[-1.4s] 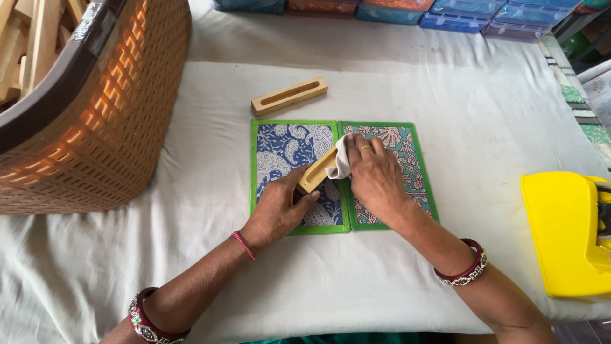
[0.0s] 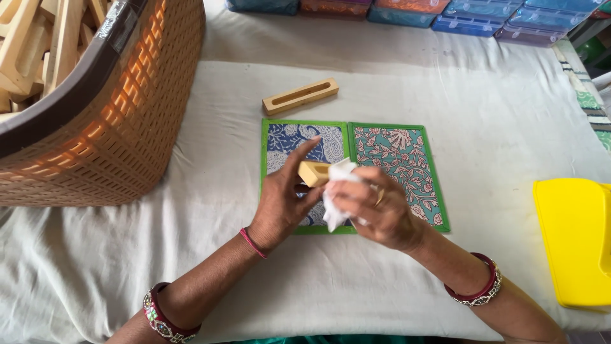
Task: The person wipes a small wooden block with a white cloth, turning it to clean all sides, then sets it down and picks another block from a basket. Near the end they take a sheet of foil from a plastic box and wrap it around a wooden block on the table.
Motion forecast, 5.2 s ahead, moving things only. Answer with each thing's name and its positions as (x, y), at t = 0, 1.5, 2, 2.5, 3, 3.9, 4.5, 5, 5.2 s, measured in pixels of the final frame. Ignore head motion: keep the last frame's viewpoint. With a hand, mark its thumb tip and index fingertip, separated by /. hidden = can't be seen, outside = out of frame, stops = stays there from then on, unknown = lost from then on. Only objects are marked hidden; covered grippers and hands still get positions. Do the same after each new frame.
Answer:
slotted wooden block: (323, 173) (321, 165) (332, 168) (325, 170) (330, 161) (324, 167) (330, 160) stops
white cloth: (339, 194) (348, 189) (339, 173) (346, 182) (340, 175) (348, 175) (330, 184) (351, 170) (331, 188)
left hand: (326, 190)/(321, 146) (303, 162)/(310, 167) (306, 166)/(318, 163) (327, 191)/(315, 159) (316, 176)/(309, 172) (314, 166)/(316, 167) (310, 167)/(311, 182) (316, 171)/(316, 171) (314, 169)/(317, 178)
right hand: (333, 211)/(327, 203) (349, 182)/(351, 146) (336, 197)/(323, 161) (348, 175)/(350, 141) (329, 197)/(315, 164) (354, 171)/(354, 150) (337, 186)/(334, 177) (361, 173)/(355, 161) (345, 192)/(336, 180)

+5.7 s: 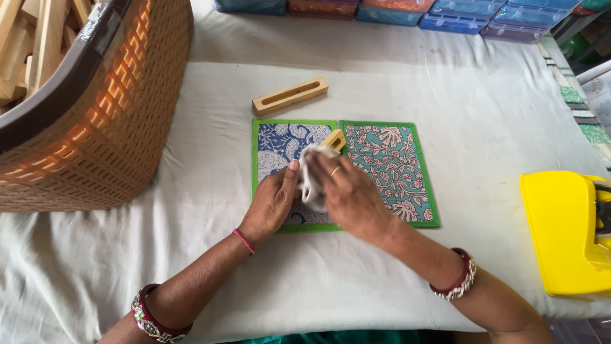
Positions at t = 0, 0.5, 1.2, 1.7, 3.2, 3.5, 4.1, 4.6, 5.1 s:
slotted wooden block: (324, 156) (315, 166) (317, 165) (321, 163) (318, 173) (335, 166) (317, 165) (314, 167) (306, 176)
white cloth: (315, 175) (338, 157) (336, 171) (309, 207) (353, 146) (366, 167) (360, 163) (366, 162) (348, 165)
left hand: (293, 162)/(297, 191) (299, 166)/(303, 182) (302, 171)/(304, 176) (299, 168)/(302, 187) (302, 169)/(314, 189) (315, 175)/(317, 175) (310, 175)/(306, 166) (314, 183)/(298, 152) (310, 191)/(301, 136)
right hand: (319, 192)/(310, 158) (348, 163)/(348, 140) (348, 168)/(336, 156) (327, 205)/(313, 199) (357, 161)/(347, 139) (375, 150)/(359, 150) (373, 144)/(358, 138) (377, 138)/(373, 135) (332, 192)/(315, 166)

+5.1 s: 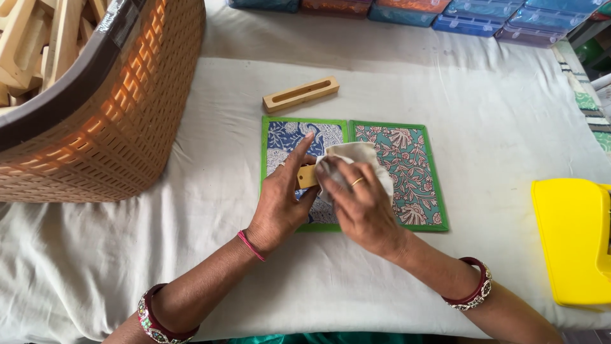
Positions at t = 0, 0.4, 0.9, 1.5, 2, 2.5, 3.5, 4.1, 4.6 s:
slotted wooden block: (315, 175) (326, 167) (333, 162) (331, 166) (324, 169) (321, 186) (324, 176) stops
white cloth: (357, 164) (351, 164) (372, 172) (368, 181) (361, 194) (344, 182) (339, 183) (351, 189) (335, 185)
left hand: (318, 190)/(311, 134) (315, 184)/(316, 147) (321, 181)/(319, 164) (322, 187)/(318, 167) (322, 182)/(321, 152) (323, 198)/(327, 152) (326, 204)/(326, 161) (326, 200)/(323, 163) (318, 204)/(320, 164)
right hand: (340, 192)/(324, 165) (346, 181)/(342, 147) (372, 162)/(364, 144) (364, 164)/(363, 140) (355, 175)/(355, 162) (333, 209)/(324, 197) (346, 196)/(332, 188) (349, 180)/(335, 173) (340, 195)/(325, 185)

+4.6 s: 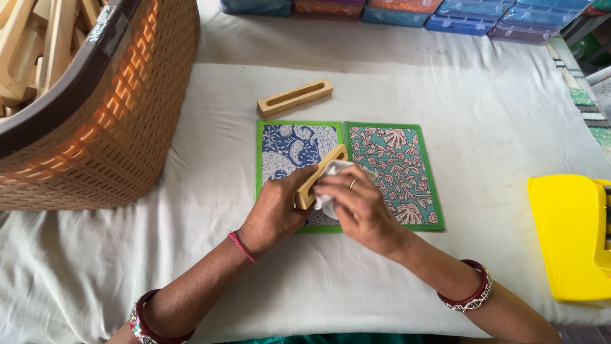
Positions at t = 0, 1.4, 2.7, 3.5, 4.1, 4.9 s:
slotted wooden block: (320, 177) (315, 158) (324, 163) (329, 180) (318, 160) (320, 172)
white cloth: (330, 186) (342, 191) (313, 200) (358, 172) (308, 203) (341, 182)
left hand: (315, 205)/(315, 166) (306, 167)/(308, 168) (292, 159)/(306, 172) (319, 180)/(325, 172) (292, 160)/(317, 175) (315, 174)/(320, 191)
right hand: (336, 195)/(320, 187) (350, 173)/(338, 153) (316, 219)/(300, 196) (360, 155)/(360, 138) (313, 223)/(300, 199) (350, 174)/(343, 151)

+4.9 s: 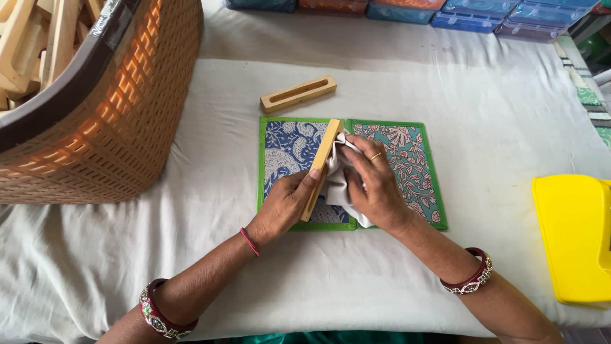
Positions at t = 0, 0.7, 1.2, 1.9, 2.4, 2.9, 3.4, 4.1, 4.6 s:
slotted wooden block: (321, 168) (309, 157) (301, 156) (330, 173) (323, 189) (352, 131) (358, 143) (350, 151) (350, 150)
slotted wooden block: (298, 93) (298, 93) (298, 93) (298, 93) (298, 93) (315, 93) (347, 157) stops
white cloth: (342, 179) (314, 208) (327, 211) (493, 155) stops
left hand: (316, 170)/(321, 187) (298, 161)/(302, 190) (290, 156)/(302, 182) (324, 189)/(309, 181) (305, 146)/(290, 117) (294, 112)/(286, 96) (314, 168)/(313, 126) stops
right hand: (351, 170)/(344, 147) (323, 209)/(310, 193) (335, 202)/(329, 209) (427, 133)/(431, 109) (341, 203)/(333, 178) (370, 154)/(367, 134) (369, 157)/(370, 137) (358, 168)/(357, 143) (359, 170)/(357, 142)

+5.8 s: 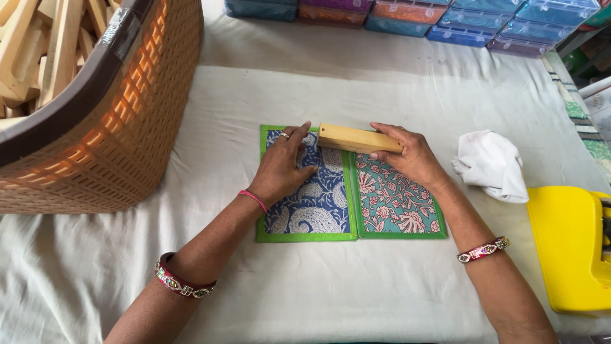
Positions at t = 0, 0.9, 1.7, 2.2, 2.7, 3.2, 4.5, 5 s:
left hand: (316, 172)/(307, 121) (322, 170)/(314, 121) (322, 170)/(316, 126) (320, 168)/(312, 123) (310, 161)/(302, 119) (306, 160)/(298, 119) outside outside
right hand: (372, 158)/(372, 123) (388, 158)/(391, 126) (387, 158)/(392, 126) (386, 161)/(393, 123) (383, 165)/(392, 121) (381, 167)/(386, 125) unknown

